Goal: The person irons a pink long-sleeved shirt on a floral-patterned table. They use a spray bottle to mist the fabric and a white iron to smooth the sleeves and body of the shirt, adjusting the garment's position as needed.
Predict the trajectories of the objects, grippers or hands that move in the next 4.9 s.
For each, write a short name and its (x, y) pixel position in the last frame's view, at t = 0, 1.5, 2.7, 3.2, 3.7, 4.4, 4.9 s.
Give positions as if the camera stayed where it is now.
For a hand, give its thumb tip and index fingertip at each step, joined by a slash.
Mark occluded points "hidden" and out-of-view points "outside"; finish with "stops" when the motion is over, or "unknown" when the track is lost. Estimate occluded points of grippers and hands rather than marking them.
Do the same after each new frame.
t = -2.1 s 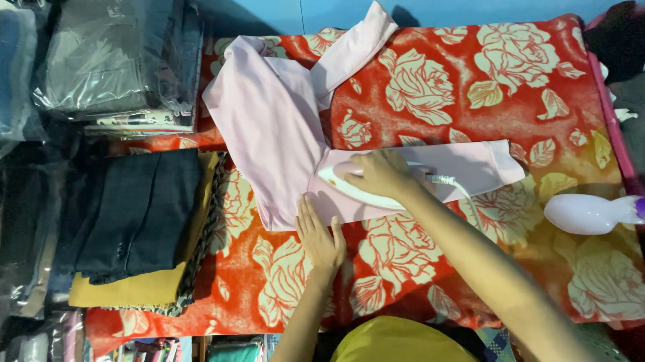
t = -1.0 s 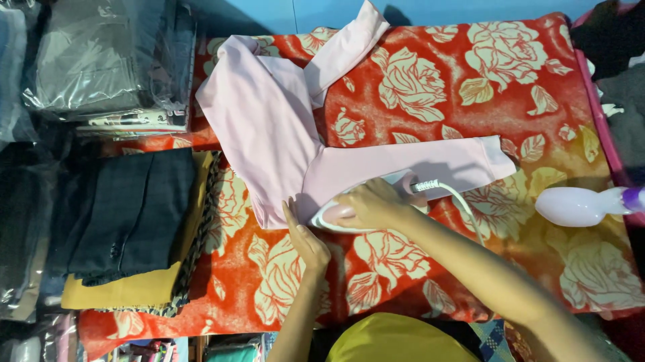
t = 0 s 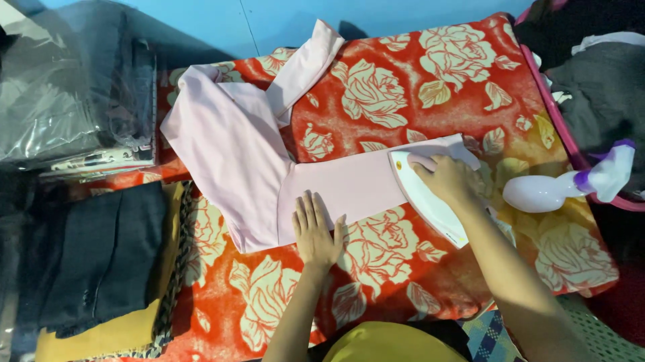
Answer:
white and pink iron: (433, 196) (427, 174) (411, 202) (383, 181) (353, 183) (341, 198) (338, 223)
left hand: (343, 219)/(313, 196) (344, 216)/(314, 195) (336, 221)/(299, 203) (335, 222)/(298, 203) (334, 222)/(297, 203) (296, 237)/(266, 226) (282, 244)/(257, 229)
right hand: (412, 166)/(430, 163) (421, 136)/(427, 125) (395, 190)/(391, 174) (364, 169)/(360, 149) (334, 178)/(328, 159) (319, 197)/(310, 180) (325, 244)/(310, 229)

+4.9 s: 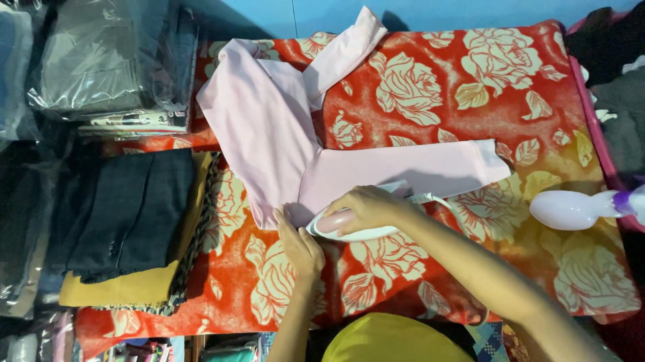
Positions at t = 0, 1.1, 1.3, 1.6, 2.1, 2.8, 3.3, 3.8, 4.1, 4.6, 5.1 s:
pink long-sleeved shirt: (291, 140) (291, 140) (291, 140) (291, 140) (291, 140) (291, 140) (291, 140) (296, 141) (297, 137) (276, 117) (425, 106)
white and pink iron: (359, 215) (454, 212) (473, 198) (464, 193) (465, 182) (496, 182) (502, 183) (518, 246) stops
left hand: (299, 229)/(277, 211) (370, 213)/(347, 186) (373, 212)/(351, 185) (373, 211)/(350, 185) (370, 211)/(351, 186) (370, 210)/(349, 184) (371, 216)/(348, 192) (293, 221)/(287, 231) (304, 206)/(300, 206) (205, 120)/(201, 124) (537, 144)/(519, 122)
right hand: (343, 234)/(329, 217) (446, 187)/(459, 172) (471, 165)/(484, 154) (462, 159)/(474, 148) (462, 144)/(477, 133) (497, 143)/(508, 134) (499, 141)/(508, 134) (513, 210)/(527, 182) (365, 228)/(363, 191) (406, 200)/(403, 188) (345, 243)/(348, 245)

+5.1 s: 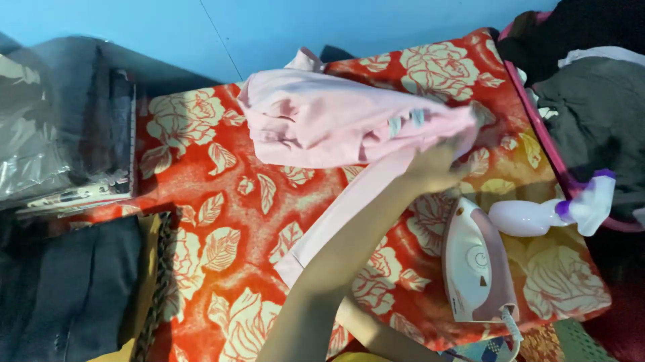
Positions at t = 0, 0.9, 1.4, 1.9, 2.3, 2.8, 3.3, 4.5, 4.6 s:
pink long-sleeved shirt: (373, 131) (379, 139) (415, 113) (415, 121) (418, 128) (429, 133) (421, 139) (423, 134) (424, 132)
lilac spray bottle: (544, 215) (544, 215) (544, 215) (544, 215) (544, 215) (589, 208) (436, 306) (576, 221) (585, 206)
left hand: (477, 166)/(461, 140) (293, 259)/(285, 266) (289, 263)/(281, 267) (285, 259)/(276, 267) (286, 260)/(272, 260) (287, 266)/(273, 260) (282, 270)/(267, 262) (282, 266)/(266, 261) (283, 265)/(267, 260)
right hand: (310, 283)/(314, 285) (334, 139)/(335, 128) (485, 44)/(501, 21) (392, 180)/(409, 158) (479, 221)/(541, 242) (592, 163)/(606, 154) (422, 260)/(429, 261) outside/(633, 206) (634, 184)/(631, 190)

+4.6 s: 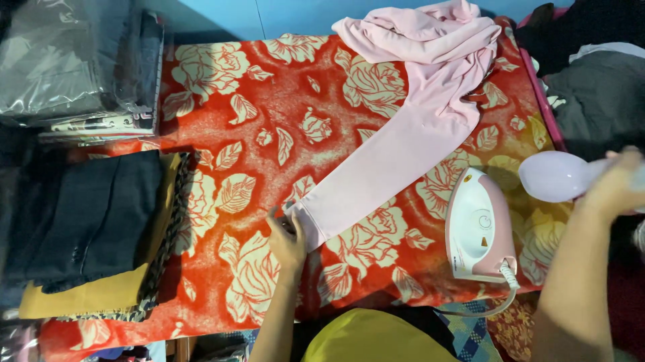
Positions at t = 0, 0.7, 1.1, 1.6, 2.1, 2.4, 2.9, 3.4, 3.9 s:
pink long-sleeved shirt: (438, 97) (421, 100) stops
white and pink iron: (480, 227) (447, 225) (314, 246) (297, 238) (319, 246) (345, 229) (334, 220) (329, 209) (337, 235)
lilac spray bottle: (579, 177) (527, 188) stops
left hand: (293, 214)/(277, 209) (270, 224)/(253, 217) (248, 230)/(241, 223) (244, 231)/(243, 224) (253, 234)/(255, 224) (302, 230)/(291, 207) stops
right hand: (626, 155)/(623, 161) (444, 209)/(455, 181) (295, 237)/(293, 208) (276, 229)/(275, 201) (306, 236)/(296, 208) (337, 223)/(332, 194) (321, 207)/(316, 182) (318, 195)/(317, 171) (326, 225)/(320, 199)

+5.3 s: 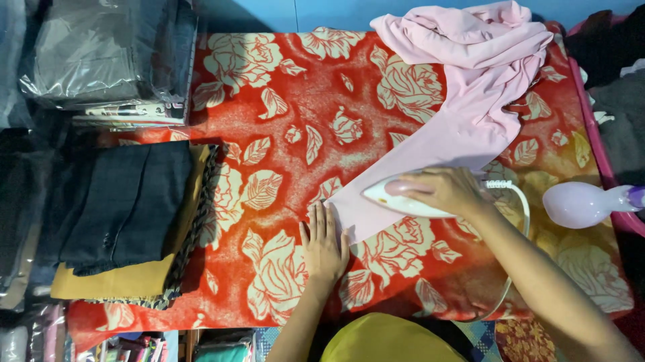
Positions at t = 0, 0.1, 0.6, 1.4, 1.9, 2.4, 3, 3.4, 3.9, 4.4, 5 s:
white and pink iron: (421, 195) (427, 181) (423, 188) (409, 193) (398, 182) (385, 223) (419, 203) (480, 184) (504, 184) (484, 169) (465, 152)
left hand: (347, 232)/(328, 206) (347, 232)/(329, 206) (346, 232)/(328, 206) (346, 232)/(327, 206) (345, 232)/(327, 206) (337, 232)/(326, 206) (340, 230)/(323, 206) (339, 232)/(323, 206) (343, 231)/(327, 206) (354, 228)/(340, 200) (367, 219)/(349, 191)
right hand: (404, 191)/(395, 175) (413, 168)/(411, 152) (404, 187)/(400, 168) (390, 194)/(382, 178) (378, 166)/(377, 152) (374, 200)/(372, 182) (403, 188)/(396, 171) (471, 167)/(472, 148) (501, 155)/(508, 144) (474, 147)/(477, 129) (453, 131)/(449, 113)

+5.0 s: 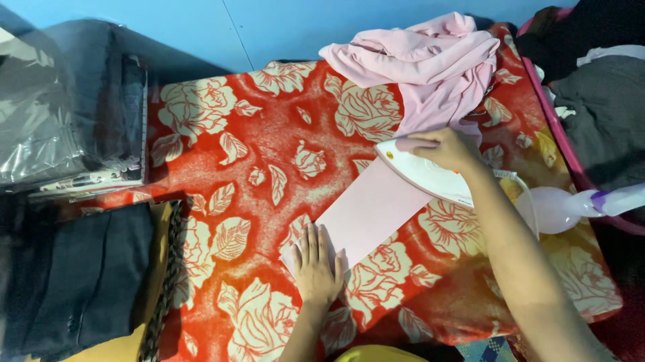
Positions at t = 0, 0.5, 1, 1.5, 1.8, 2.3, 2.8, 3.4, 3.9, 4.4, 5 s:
white and pink iron: (430, 171) (420, 174) (441, 170) (434, 175) (423, 180) (408, 194) (397, 202) (380, 216) (371, 220) (364, 238) (355, 246)
right hand: (415, 152)/(409, 134) (403, 161)/(394, 145) (428, 142)/(432, 129) (417, 163)/(410, 147) (404, 174)/(397, 157) (390, 197)/(380, 178) (377, 199)/(368, 181) (361, 216)/(351, 196) (349, 217)/(342, 197) (344, 242)/(334, 223) (337, 232)/(331, 214)

